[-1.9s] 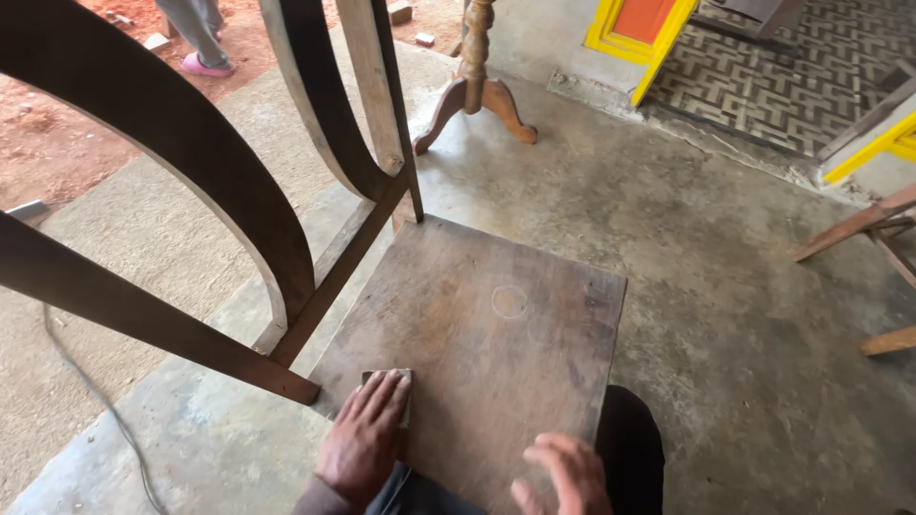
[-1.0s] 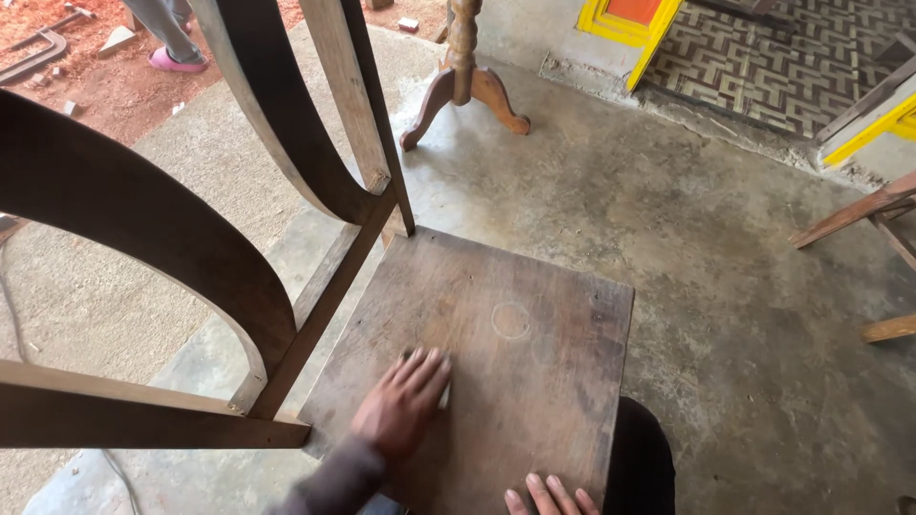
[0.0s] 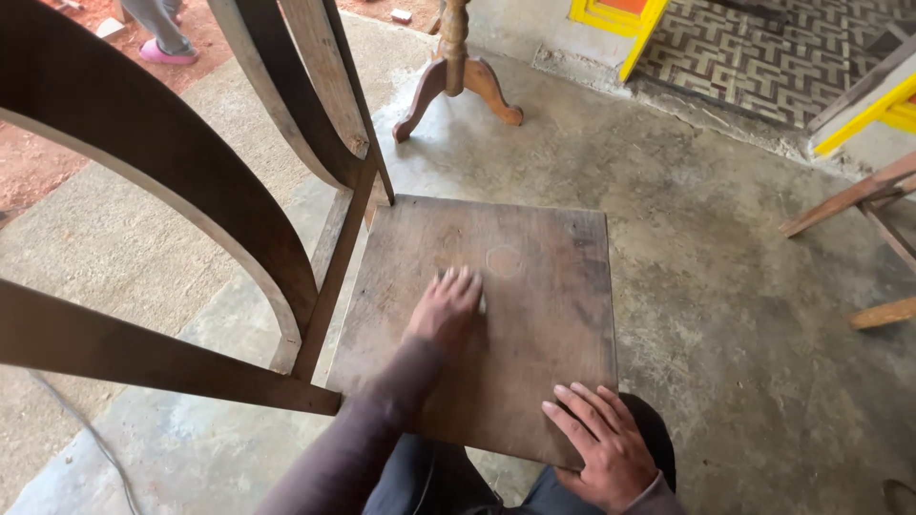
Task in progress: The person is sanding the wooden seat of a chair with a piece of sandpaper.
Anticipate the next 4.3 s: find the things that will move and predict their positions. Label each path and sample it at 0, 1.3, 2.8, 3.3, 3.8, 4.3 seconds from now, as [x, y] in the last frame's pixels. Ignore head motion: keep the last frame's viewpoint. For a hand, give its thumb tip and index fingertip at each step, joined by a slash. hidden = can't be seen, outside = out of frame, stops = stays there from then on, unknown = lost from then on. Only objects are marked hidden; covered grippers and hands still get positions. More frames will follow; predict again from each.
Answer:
small folded piece of sandpaper: [464, 290] [453, 315] [462, 361] [448, 393] [467, 283] [451, 329]
left hand: [473, 308]/[476, 275] [453, 332]/[464, 298] [466, 386]/[477, 347] [452, 413]/[463, 371] [461, 304]/[467, 272] [444, 345]/[451, 326]
right hand: [558, 466]/[547, 403] [557, 459]/[555, 400] [555, 458]/[554, 398] [552, 464]/[554, 400] [543, 463]/[571, 400] [542, 463]/[573, 400]

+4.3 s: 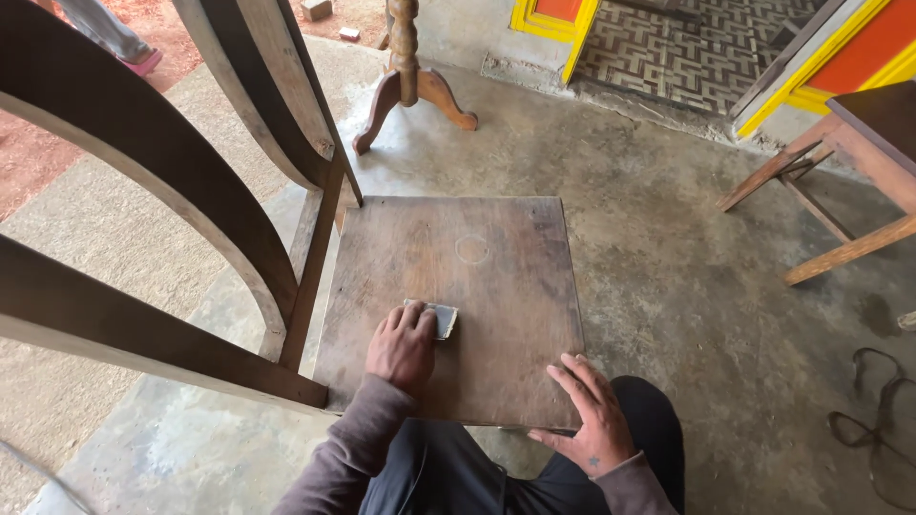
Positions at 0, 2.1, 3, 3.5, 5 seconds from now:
small folded piece of sandpaper: [434, 319] [437, 323] [458, 262] [450, 305] [457, 254]
left hand: [429, 335]/[433, 317] [439, 343]/[439, 299] [454, 277]/[456, 248] [443, 323]/[449, 288] [457, 268]/[454, 239]
right hand: [534, 431]/[554, 368] [643, 442]/[634, 447] [562, 395]/[578, 365] [528, 405]/[544, 369] [528, 403]/[543, 373]

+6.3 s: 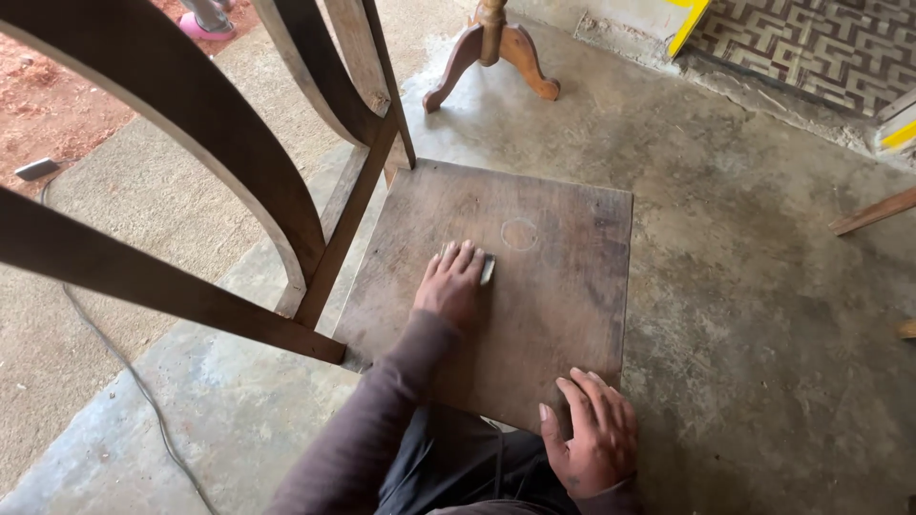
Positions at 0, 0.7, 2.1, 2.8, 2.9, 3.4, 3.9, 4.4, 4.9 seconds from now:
small folded piece of sandpaper: [477, 266] [462, 250] [488, 190] [492, 177] [495, 192] [505, 189] [510, 208] [516, 200] [527, 197]
left hand: [468, 286]/[476, 254] [456, 264]/[462, 231] [483, 200]/[487, 173] [487, 180]/[487, 174] [490, 206]/[493, 174] [499, 202]/[503, 180] [502, 216]/[506, 192] [510, 210]/[515, 188] [522, 208]/[527, 184]

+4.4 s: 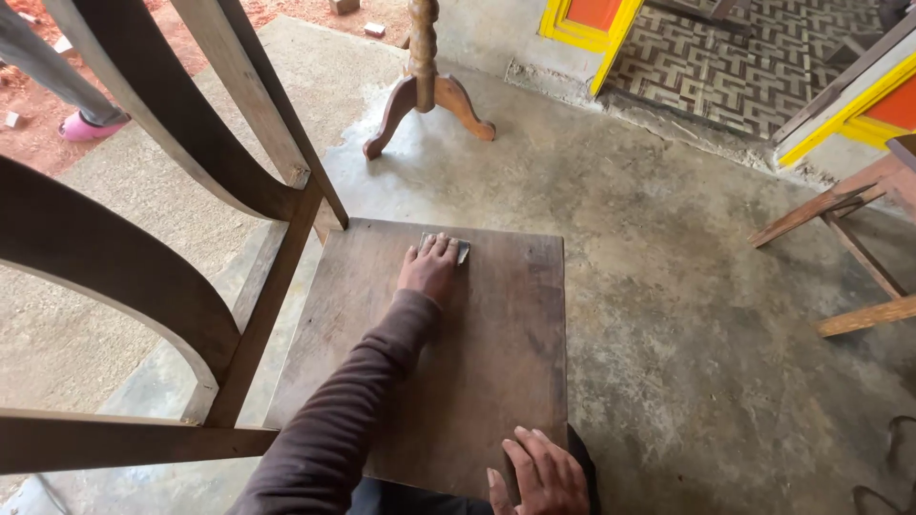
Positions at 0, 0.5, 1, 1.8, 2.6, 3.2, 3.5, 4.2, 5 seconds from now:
small folded piece of sandpaper: [454, 250] [464, 246] [447, 292] [434, 280] [448, 296] [458, 276] [456, 281] [450, 305] [449, 302]
left hand: [448, 261]/[452, 238] [460, 257]/[463, 233] [436, 308]/[446, 277] [426, 288]/[431, 262] [439, 312]/[444, 284] [449, 289]/[451, 267] [445, 292]/[450, 265] [438, 321]/[444, 292] [435, 319]/[441, 289]

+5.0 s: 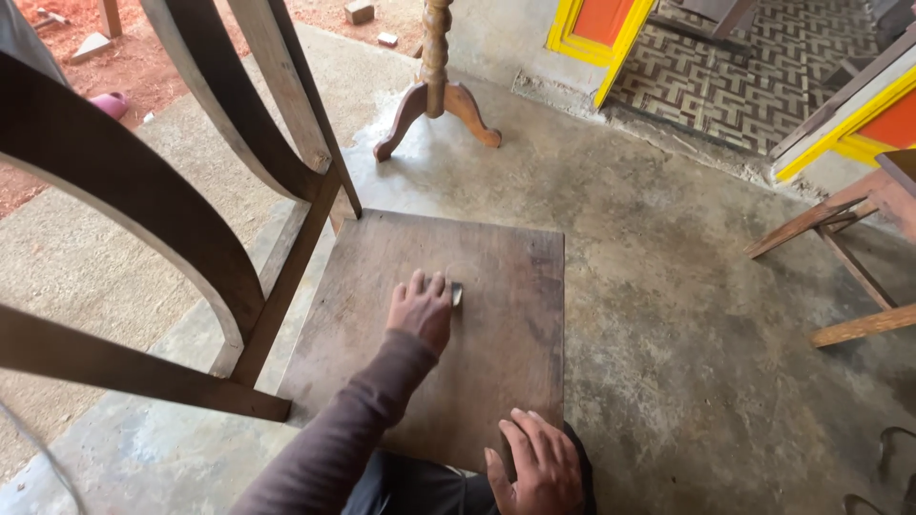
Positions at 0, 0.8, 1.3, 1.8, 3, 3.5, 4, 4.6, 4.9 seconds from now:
left hand: [437, 308]/[443, 280] [441, 300]/[445, 278] [438, 303]/[445, 280] [439, 288]/[444, 268] [438, 318]/[446, 291] [441, 325]/[450, 295] [441, 311]/[447, 283] [435, 297]/[440, 272] [437, 292]/[442, 272]

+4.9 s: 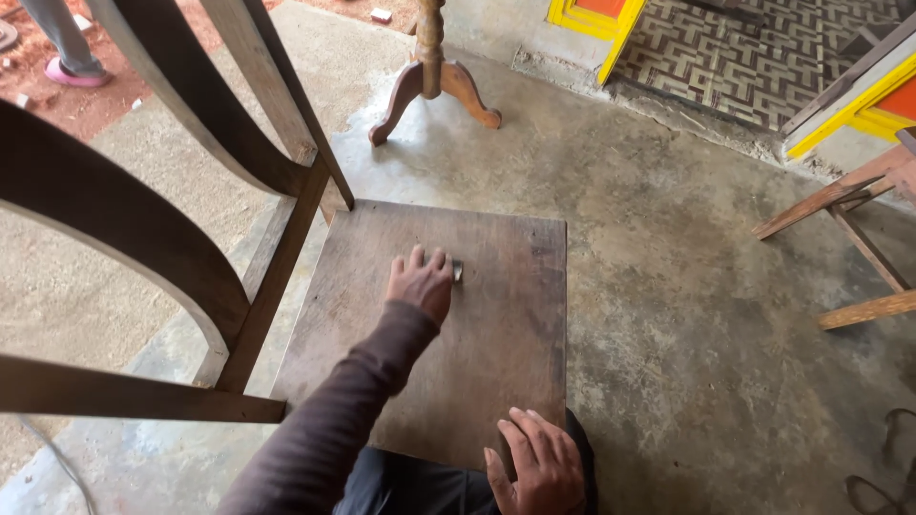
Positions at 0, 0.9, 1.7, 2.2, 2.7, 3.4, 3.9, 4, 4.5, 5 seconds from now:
small folded piece of sandpaper: [451, 269] [456, 259] [459, 268] [461, 261] [459, 263] [458, 291] [458, 267] [462, 263] [470, 263] [467, 271]
left hand: [438, 285]/[443, 264] [444, 276]/[445, 259] [447, 277]/[448, 261] [447, 278]/[450, 264] [446, 279]/[449, 259] [446, 301]/[448, 276] [440, 284]/[451, 260] [443, 277]/[454, 256] [453, 267]/[464, 263] [450, 277]/[463, 262]

